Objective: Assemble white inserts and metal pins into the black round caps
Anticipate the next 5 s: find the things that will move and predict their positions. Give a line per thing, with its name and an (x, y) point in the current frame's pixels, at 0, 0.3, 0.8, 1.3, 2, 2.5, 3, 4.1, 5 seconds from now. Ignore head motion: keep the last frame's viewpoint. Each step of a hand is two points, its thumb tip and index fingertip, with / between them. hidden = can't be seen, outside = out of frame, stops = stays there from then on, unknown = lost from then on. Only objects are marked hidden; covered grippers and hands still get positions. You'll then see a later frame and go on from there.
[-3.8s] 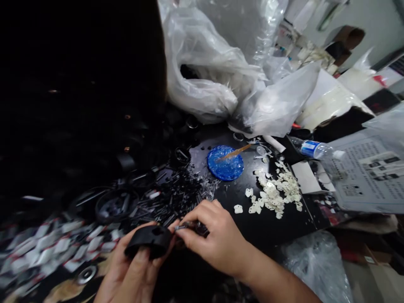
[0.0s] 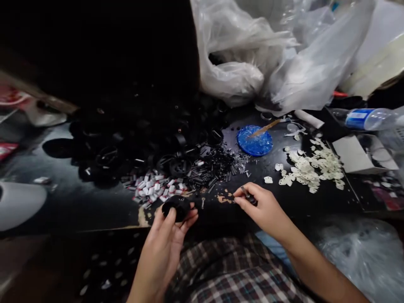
black round cap: hidden (180, 189) (161, 201) (178, 203) (193, 206) (205, 205) (215, 203) (202, 206) (213, 192)
small metal hand tool: (250, 198) (229, 194) (194, 198) (209, 198) (222, 200) (229, 203) (236, 207) (230, 204) (246, 181)
right hand: (238, 197)/(236, 198) (222, 191)/(217, 190) (196, 198)/(197, 196) (197, 201)/(194, 197) (205, 197)/(204, 196) unknown

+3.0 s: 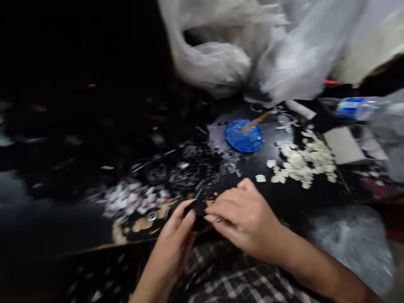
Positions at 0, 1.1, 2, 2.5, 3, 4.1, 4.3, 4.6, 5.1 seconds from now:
black round cap: (198, 214) (182, 219) (195, 202) (192, 196) (202, 198) (207, 195) (207, 194) (205, 196) (195, 194)
small metal hand tool: (221, 220) (213, 217) (234, 183) (227, 197) (212, 209) (275, 161) (273, 165) (269, 166) (224, 200)
flat white plastic plate: hidden hidden hidden hidden hidden (268, 161) (262, 165) (259, 168) (212, 196)
left hand: (198, 201)/(201, 194) (177, 212)/(182, 205) (195, 198)/(195, 190) (191, 198)/(195, 190) (204, 207)/(203, 193) unknown
right hand: (206, 215)/(206, 215) (204, 223)/(199, 216) (228, 183)/(230, 186) (212, 197)/(215, 201) (211, 202)/(211, 205) (271, 161)/(270, 162) (267, 162)/(267, 164) (260, 166)/(261, 170) (215, 201)/(213, 200)

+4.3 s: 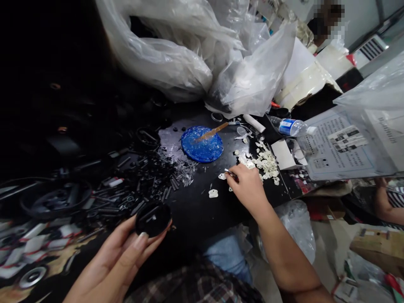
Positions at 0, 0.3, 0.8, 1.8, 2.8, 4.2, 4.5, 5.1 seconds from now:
black round cap: (153, 219) (148, 221) (129, 223) (145, 231) hidden hidden hidden hidden
black round cap: (56, 198) (56, 198) (56, 198) (56, 198) (56, 198) (72, 237) (69, 251) (84, 237)
small metal hand tool: (232, 175) (228, 177) (172, 225) (163, 248) (112, 270) (127, 229) (143, 237) (140, 218)
flat white plastic plate: (222, 176) (218, 179) (156, 222) (150, 235) hidden hidden hidden hidden
left hand: (140, 229)/(141, 210) (139, 233)/(139, 213) (116, 234)/(134, 218) (140, 245)/(145, 226) outside (13, 263)/(38, 239) (32, 268)/(57, 244) (46, 249)/(65, 231)
right hand: (227, 172)/(227, 174) (219, 178)/(221, 181) (159, 228)/(157, 228) (164, 237)/(150, 243) (102, 281)/(61, 296) (94, 244)/(95, 244) (113, 249)/(108, 251) (140, 216)/(132, 211)

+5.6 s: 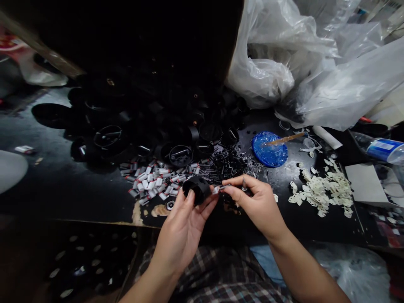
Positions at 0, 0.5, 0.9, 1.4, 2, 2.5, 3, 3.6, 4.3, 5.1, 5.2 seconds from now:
black round cap: (196, 189) (203, 193) (207, 196) (207, 194) (218, 193) (221, 205) (214, 209) (213, 194) (212, 204) (215, 208) (215, 208)
small metal hand tool: (245, 189) (242, 195) (284, 155) (280, 154) (265, 185) (264, 203) (254, 192) (241, 197) (252, 206) (248, 217) (249, 215)
white insert with red tip: (216, 190) (222, 193) (275, 152) (271, 151) (237, 183) (239, 200) hidden hidden hidden hidden hidden
right hand: (223, 187)/(220, 185) (225, 196)/(225, 193) (278, 152)/(279, 154) (274, 150)/(275, 154) (244, 183)/(244, 185) (240, 208)/(238, 199) (240, 191)/(236, 194) (232, 194)/(233, 193) (234, 201)/(231, 200) (236, 209)/(231, 210) (236, 211)/(232, 209)

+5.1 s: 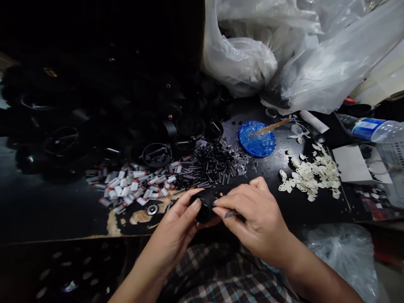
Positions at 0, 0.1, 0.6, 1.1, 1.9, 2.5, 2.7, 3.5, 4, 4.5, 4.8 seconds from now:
black round cap: (203, 206) (203, 206) (196, 206) (204, 202) (200, 196) (219, 195) (220, 199) (215, 192) (211, 186) (218, 190) (219, 194)
small metal hand tool: (234, 215) (235, 212) (227, 209) (240, 179) (236, 194) (229, 202) (226, 206) (285, 174) (234, 203) (232, 208) (231, 210)
flat white plastic plate: hidden hidden hidden hidden hidden hidden hidden (280, 172) (224, 202) (225, 197) (224, 197)
left hand: (204, 197)/(207, 191) (205, 197)/(207, 191) (192, 200)/(196, 192) (199, 201)/(197, 188) (199, 194)/(199, 184) (219, 206)/(216, 190) (222, 211)/(218, 195) (210, 199)/(205, 184) (207, 193)/(210, 189) (210, 195)/(210, 187) (215, 201)/(216, 191)
right hand: (220, 208)/(215, 209) (220, 209)/(215, 207) (221, 216)/(211, 209) (234, 181)/(233, 182) (222, 195)/(223, 198) (227, 196)/(225, 201) (229, 200)/(229, 204) (278, 172)/(280, 177) (223, 205)/(225, 199) (230, 203)/(225, 202) (231, 202)/(224, 202)

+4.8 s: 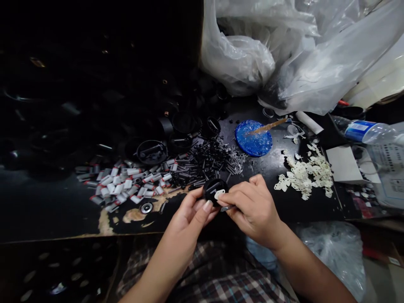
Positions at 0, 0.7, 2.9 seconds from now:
small metal hand tool: (227, 208) (233, 208) (206, 208)
left hand: (211, 198)/(212, 189) (213, 203)/(212, 192) (152, 161)/(143, 137)
right hand: (227, 200)/(220, 199) (228, 202)/(223, 202) (197, 216)/(190, 214)

